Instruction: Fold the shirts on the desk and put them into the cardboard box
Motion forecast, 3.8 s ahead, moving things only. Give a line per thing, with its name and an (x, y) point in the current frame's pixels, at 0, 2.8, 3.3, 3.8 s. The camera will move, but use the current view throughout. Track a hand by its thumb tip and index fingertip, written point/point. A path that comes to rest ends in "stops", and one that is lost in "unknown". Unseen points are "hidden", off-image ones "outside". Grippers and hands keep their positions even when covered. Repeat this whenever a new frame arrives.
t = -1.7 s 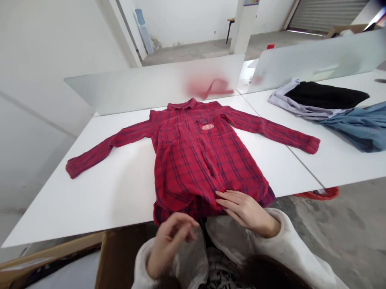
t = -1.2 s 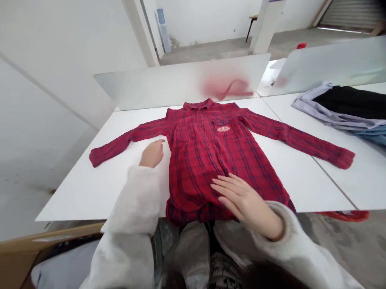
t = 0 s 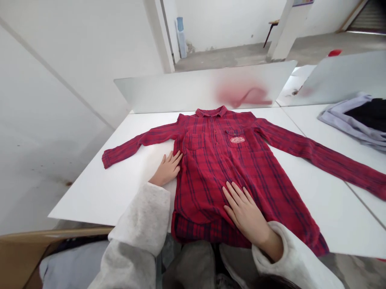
red plaid shirt: (226, 165) hidden hidden (217, 171)
right hand: (227, 205)/(222, 189) (219, 182)/(214, 166) (211, 172)/(203, 169) (209, 195)/(201, 194)

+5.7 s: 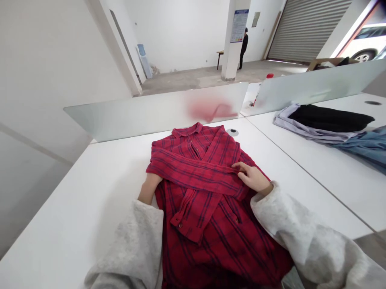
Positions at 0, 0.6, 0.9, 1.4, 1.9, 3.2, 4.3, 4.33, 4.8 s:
left hand: (166, 166)/(170, 165) (189, 164)/(189, 159) (169, 164)/(169, 157) (185, 165)/(182, 155) (197, 174)/(196, 163) (214, 191)/(213, 175) (164, 156)/(164, 150) (164, 156)/(163, 150) (169, 158)/(168, 150)
right hand: (239, 173)/(231, 168) (219, 188)/(213, 175) (219, 189)/(213, 176) (219, 188)/(213, 176) (220, 187)/(213, 177) (234, 150)/(233, 140) (219, 168)/(213, 158) stops

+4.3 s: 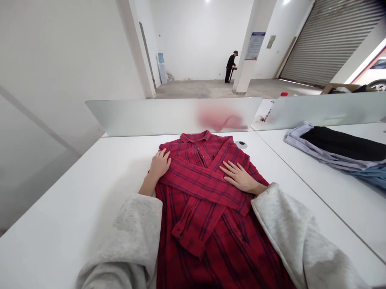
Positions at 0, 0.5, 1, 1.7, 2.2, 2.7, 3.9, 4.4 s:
red plaid shirt: (207, 204) (207, 204) (207, 204) (207, 204) (207, 204) (207, 204) (219, 203) (220, 205)
left hand: (171, 158)/(171, 152) (176, 160)/(175, 152) (197, 187)/(198, 174) (205, 285)/(211, 257) outside outside outside/(154, 259) outside/(176, 276)
right hand: (226, 178)/(220, 167) (226, 177)/(220, 167) (223, 176)/(218, 166) (231, 166)/(227, 157) (301, 242)/(276, 211) outside/(320, 265) (335, 268)/(327, 256) (329, 276)/(314, 257)

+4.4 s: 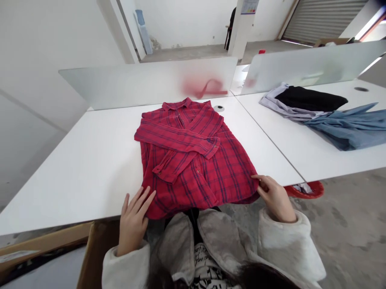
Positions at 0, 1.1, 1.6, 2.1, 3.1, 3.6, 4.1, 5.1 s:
red plaid shirt: (193, 156) (191, 157) (191, 157) (191, 158) (192, 158) (193, 156) (193, 158) (200, 208)
left hand: (143, 210)/(153, 190) (148, 213)/(157, 196) (133, 228)/(138, 224) (146, 214)/(149, 216) (143, 219)/(137, 207) (148, 213)/(145, 210) (152, 222)/(162, 212) outside
right hand: (257, 183)/(252, 177) (257, 184)/(251, 173) (269, 188)/(264, 185) (259, 200)/(251, 196) (272, 193)/(272, 183) (267, 192)/(266, 182) (260, 197)/(249, 187) (313, 258)/(288, 240)

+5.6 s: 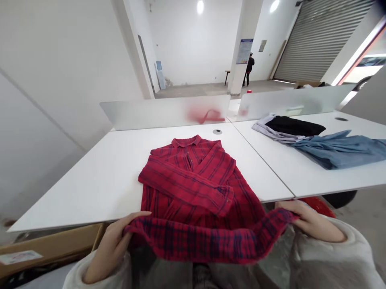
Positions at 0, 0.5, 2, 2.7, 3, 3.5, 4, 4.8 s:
red plaid shirt: (196, 201) (186, 168) (188, 165) stops
left hand: (136, 225)/(150, 215) (149, 142)/(148, 144) (201, 196)/(196, 178) (172, 185)/(168, 174) (151, 187)/(147, 177) (157, 168)/(150, 154) (188, 167)/(190, 160) (155, 157)/(152, 153)
right hand: (279, 217)/(282, 223) (219, 133)/(222, 137) (212, 151)/(212, 140) (221, 178)/(220, 168) (232, 176)/(230, 165) (235, 157)/(234, 140) (187, 168)/(184, 160) (220, 151)/(222, 147)

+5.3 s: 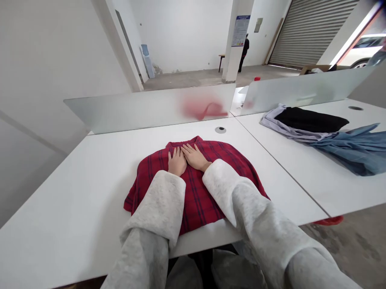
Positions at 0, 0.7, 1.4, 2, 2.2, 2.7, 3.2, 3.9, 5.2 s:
red plaid shirt: (193, 181) (193, 181) (193, 181) (193, 181) (193, 181) (191, 174) (195, 164) stops
left hand: (184, 156)/(183, 148) (165, 155)/(157, 149) (139, 163)/(133, 159) (142, 162)/(136, 155) (162, 180)/(158, 169) (170, 183)/(162, 169) (191, 184)/(192, 171) (172, 170)/(167, 161) (238, 181)/(235, 170)
right hand: (184, 155)/(181, 148) (201, 152)/(200, 143) (231, 146)/(229, 141) (230, 146)/(229, 142) (227, 153)/(225, 142) (202, 181)/(201, 162) (191, 181)/(187, 170) (245, 164)/(240, 158) (248, 173)/(246, 165)

